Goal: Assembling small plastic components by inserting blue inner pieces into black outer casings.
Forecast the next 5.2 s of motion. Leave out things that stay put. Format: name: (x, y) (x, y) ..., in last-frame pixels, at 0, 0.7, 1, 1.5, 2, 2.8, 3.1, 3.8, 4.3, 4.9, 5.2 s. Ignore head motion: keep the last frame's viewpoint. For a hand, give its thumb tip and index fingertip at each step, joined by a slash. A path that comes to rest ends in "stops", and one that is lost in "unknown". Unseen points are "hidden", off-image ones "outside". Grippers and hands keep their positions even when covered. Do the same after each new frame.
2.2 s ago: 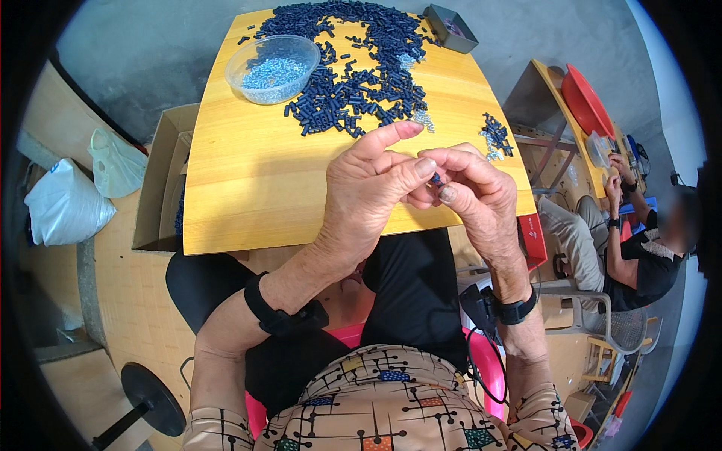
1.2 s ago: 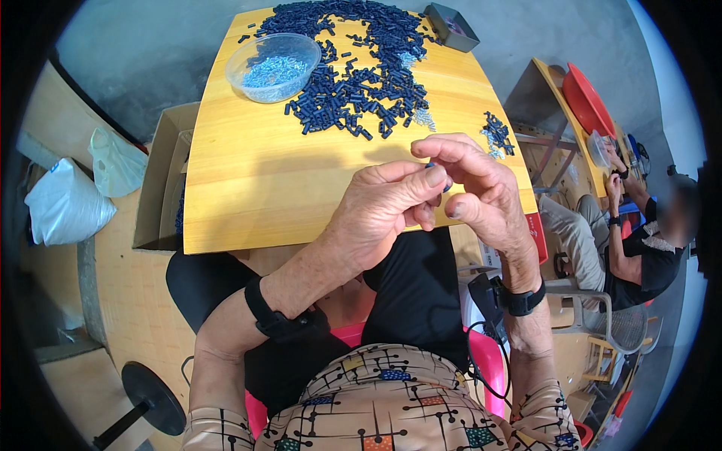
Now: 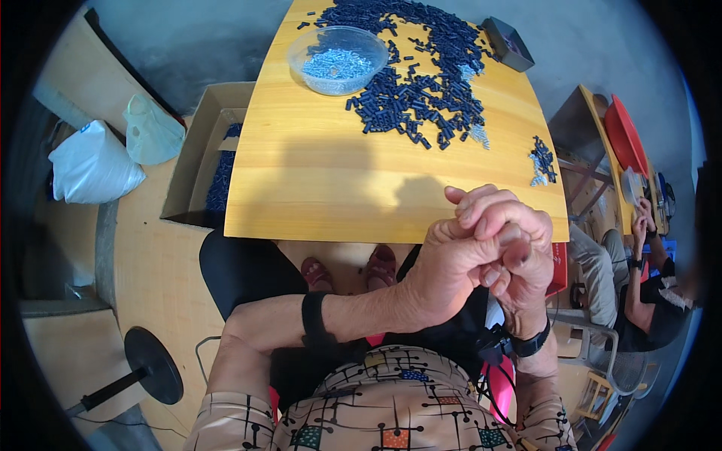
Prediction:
dark blue plastic casing: hidden hidden hidden hidden (422, 136) (419, 144) (421, 149) (435, 146) (435, 142) (428, 133) (430, 135)
left hand: (509, 246)/(505, 252) (168, 79)/(168, 74) (157, 145)/(158, 142) (311, 60)/(315, 49) (404, 141)/(411, 125) (410, 151)/(418, 134) (412, 154)/(418, 140) (431, 153)/(435, 147) (430, 151)/(434, 141) (425, 131)/(433, 127) (425, 132)/(436, 129)
right hand: (509, 262)/(481, 239) (509, 186)/(501, 161) (478, 172)/(471, 151) (427, 139)/(428, 135) (440, 145)/(439, 131) (430, 149)/(433, 144) (432, 150)/(436, 149) (432, 152)/(441, 147) (436, 147)/(442, 140) (452, 138)/(452, 130) (451, 143)/(454, 129)

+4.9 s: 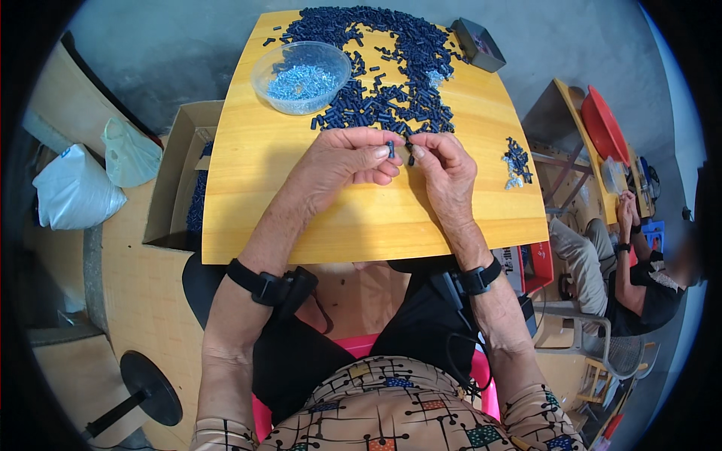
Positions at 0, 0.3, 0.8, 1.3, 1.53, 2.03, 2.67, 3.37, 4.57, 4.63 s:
dark blue plastic casing: (390, 150) (392, 151) (400, 163) (408, 164) stops
left hand: (387, 148)/(396, 142) (387, 149)/(399, 144) (395, 165)/(404, 160) (402, 166)/(415, 163) (402, 163)/(415, 160) (401, 163)/(415, 167) (401, 159)/(414, 166) (400, 163)/(413, 168) (403, 156)/(415, 169) (404, 156)/(416, 169)
right hand: (417, 150)/(417, 142) (416, 155)/(418, 142) (397, 176)/(405, 149) (403, 173)/(412, 153) (404, 172)/(414, 152) stops

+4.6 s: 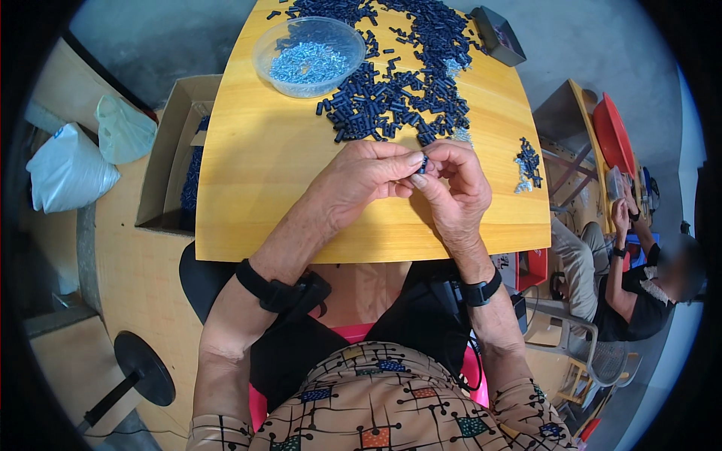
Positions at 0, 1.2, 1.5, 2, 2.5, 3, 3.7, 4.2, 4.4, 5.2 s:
dark blue plastic casing: (423, 165) (429, 168) (427, 167) (422, 166) (421, 163) (425, 168) (422, 169) (405, 156) (400, 151) (393, 149)
left hand: (418, 154)/(429, 168) (422, 169)/(428, 161) (418, 168)/(425, 158) (413, 167)/(422, 154) (418, 171)/(423, 151) (421, 173)/(426, 159) (420, 175)/(427, 161) (406, 165)/(411, 154) (405, 159)/(408, 150) (403, 159)/(405, 152)
right hand: (414, 173)/(430, 156) (422, 173)/(439, 154) (429, 175)/(438, 151) (433, 168)/(430, 150) (434, 164)/(433, 140) (438, 162)/(433, 132) (435, 163)/(435, 132) (499, 162)/(499, 150) (495, 168)/(492, 159) (476, 157)/(478, 151)

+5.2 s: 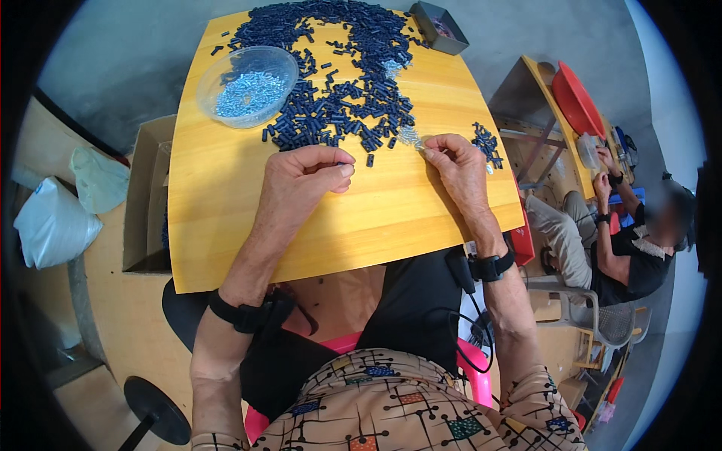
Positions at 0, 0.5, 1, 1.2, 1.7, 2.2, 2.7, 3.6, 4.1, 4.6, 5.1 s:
dark blue plastic casing: hidden hidden (349, 137) (346, 138) (350, 134) (387, 167) (390, 191) (394, 209) (397, 206) (397, 205) (393, 193)
small light blue insert: hidden hidden hidden hidden hidden (366, 167) (379, 186) hidden hidden hidden hidden
left hand: (348, 170)/(350, 162) (310, 135)/(314, 129) (291, 127)/(297, 118) (293, 126)/(299, 120) (307, 134)/(313, 129) (356, 165)/(365, 153) (365, 185)/(377, 171) (379, 203)/(385, 196) (384, 200)/(401, 191) (379, 197)/(380, 135) (372, 178)/(385, 173)
right hand: (430, 152)/(431, 147) (388, 148)/(389, 142) (363, 133)/(363, 130) (355, 139)/(357, 133) (360, 142)/(359, 142) (403, 166)/(396, 159) (405, 195)/(401, 181) (399, 210)/(402, 192) (406, 210)/(396, 176) (395, 210)/(373, 171) (397, 211)/(378, 168)

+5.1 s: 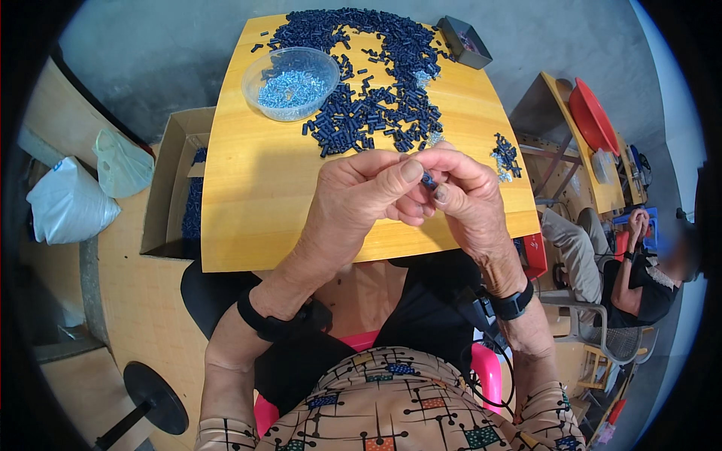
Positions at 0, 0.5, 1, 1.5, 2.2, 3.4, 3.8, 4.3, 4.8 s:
dark blue plastic casing: (428, 179) (428, 187) (419, 176) (426, 186) (424, 186) (450, 210) (461, 232) hidden hidden
left hand: (411, 164)/(420, 163) (419, 174)/(425, 191) (422, 179)/(423, 191) (415, 169)/(425, 188) (416, 173)/(423, 181) (438, 195)/(446, 204) (454, 221)/(458, 222) (453, 221)/(463, 237) (420, 184)/(432, 189)
right hand: (431, 195)/(414, 158) (428, 192)/(415, 156) (436, 192)/(406, 160) (420, 193)/(423, 153) (426, 188)/(432, 184) (439, 231)/(412, 182) (445, 260)/(427, 209) (477, 265)/(437, 226) (446, 183)/(405, 182)

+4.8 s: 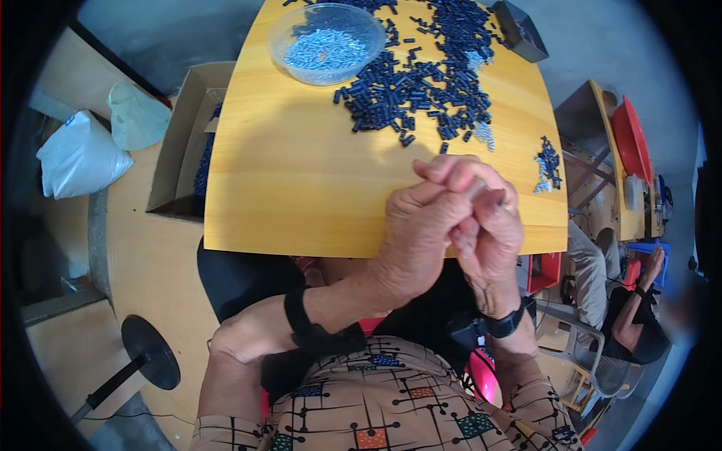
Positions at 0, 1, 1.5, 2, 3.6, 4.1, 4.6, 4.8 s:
dark blue plastic casing: (443, 148) (443, 148) (443, 148) (410, 144) hidden hidden hidden hidden
left hand: (467, 188)/(479, 196) (175, 139)/(191, 130) (149, 165)/(161, 152) (368, 165)/(370, 148) (437, 126)/(444, 123) (443, 135)/(450, 131) (446, 141)/(453, 138) (449, 142)/(456, 139)
right hand: (501, 198)/(450, 182) (494, 171)/(486, 143) (440, 153)/(436, 136) (416, 147)/(418, 139) (501, 151)/(502, 141) (484, 143)/(489, 140) (478, 153)/(482, 151) (478, 161)/(484, 159)

